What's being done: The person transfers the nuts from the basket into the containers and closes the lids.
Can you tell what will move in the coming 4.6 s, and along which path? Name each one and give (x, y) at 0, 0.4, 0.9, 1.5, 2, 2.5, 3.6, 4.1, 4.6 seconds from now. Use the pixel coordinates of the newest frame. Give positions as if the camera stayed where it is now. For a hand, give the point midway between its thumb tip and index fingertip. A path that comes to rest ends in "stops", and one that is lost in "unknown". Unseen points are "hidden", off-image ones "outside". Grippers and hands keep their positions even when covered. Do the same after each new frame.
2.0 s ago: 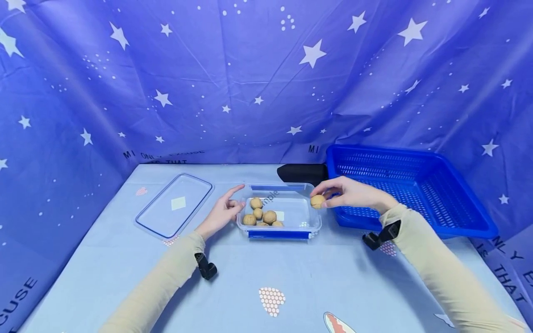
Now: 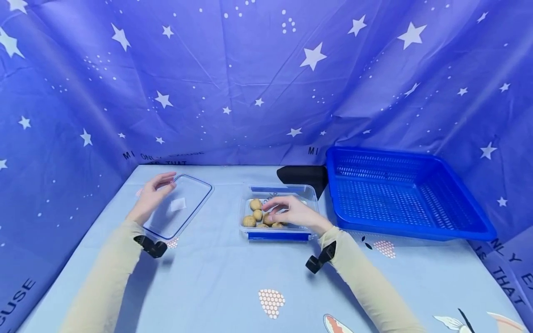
clear plastic lid with blue seal: (177, 206) (177, 206) (175, 209) (176, 209) (175, 209) (179, 209) (202, 196) (230, 196) (251, 194)
left hand: (177, 179) (163, 187) (155, 197) (156, 199) (154, 199) (160, 199) (177, 193) (205, 191) (223, 187)
right hand: (269, 214) (254, 214) (246, 211) (214, 200) (200, 205) (199, 207) (231, 188) (261, 189) (286, 188)

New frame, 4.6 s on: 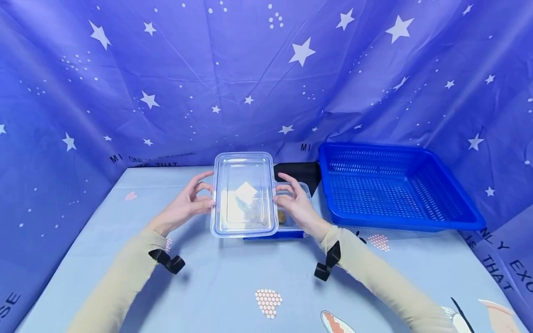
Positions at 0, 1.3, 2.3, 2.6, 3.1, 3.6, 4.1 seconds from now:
clear plastic lid with blue seal: (244, 194) (259, 178) (254, 195) (258, 203) (270, 184) (269, 194) (272, 202)
left hand: (216, 188) (231, 182) (227, 188) (232, 187) (226, 177) (234, 187) (239, 194)
right hand: (280, 186) (295, 179) (301, 172) (297, 173) (310, 166) (306, 178) (307, 186)

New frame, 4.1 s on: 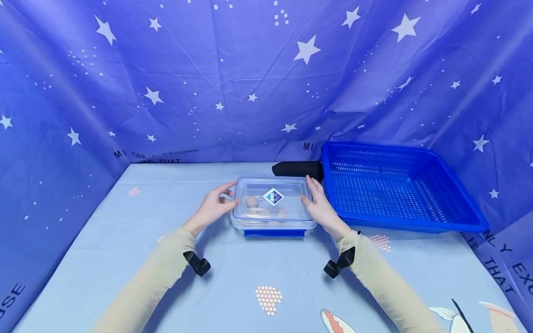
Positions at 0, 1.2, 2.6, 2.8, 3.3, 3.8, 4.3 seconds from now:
clear plastic lid with blue seal: (274, 200) (273, 202) (249, 202) stops
clear plastic container with blue latches: (274, 211) (274, 211) (250, 209) stops
left hand: (241, 191) (242, 196) (228, 178) (219, 181) (214, 205) (222, 202) (227, 188)
right hand: (309, 185) (311, 190) (291, 208) (290, 205) (279, 187) (281, 190) (284, 196)

